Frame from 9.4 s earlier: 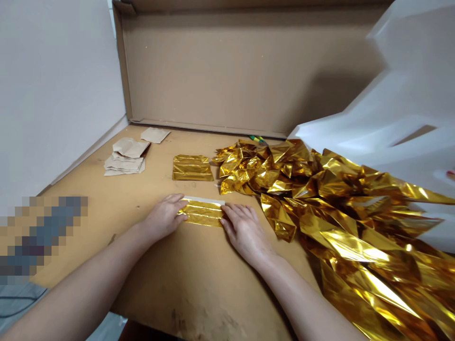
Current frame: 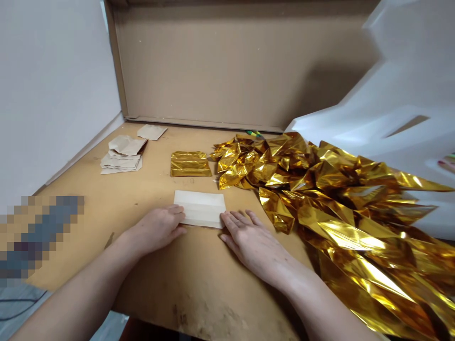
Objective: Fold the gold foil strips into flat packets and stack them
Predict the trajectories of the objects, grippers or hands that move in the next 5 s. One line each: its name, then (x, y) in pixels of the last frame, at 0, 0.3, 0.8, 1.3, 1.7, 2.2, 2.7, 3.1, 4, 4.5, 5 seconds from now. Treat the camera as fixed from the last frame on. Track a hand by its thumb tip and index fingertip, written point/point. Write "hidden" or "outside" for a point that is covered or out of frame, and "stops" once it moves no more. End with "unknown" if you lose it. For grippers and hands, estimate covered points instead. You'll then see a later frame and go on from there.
gold foil sheet with beige paper backing: (200, 209) (200, 209) (201, 208) (196, 209) (196, 215) (196, 222) (200, 220) (200, 217) (199, 219) (200, 219) (200, 215)
left hand: (182, 228)/(182, 228) (183, 228)/(181, 228) (192, 225)/(182, 217) (188, 219)/(183, 201) (185, 218)/(189, 210) (188, 220)/(188, 223) (195, 235)/(188, 227) (194, 235)/(194, 221) (181, 238)/(178, 221) (185, 241)/(180, 223) (185, 233)/(179, 224)
right hand: (223, 230)/(218, 219) (224, 229)/(220, 222) (214, 230)/(211, 220) (194, 261)/(188, 235) (204, 240)/(198, 227) (204, 237)/(196, 214) (209, 232)/(208, 214) (207, 229)/(205, 213) (222, 240)/(215, 218) (223, 240)/(214, 219) (220, 234)/(212, 220)

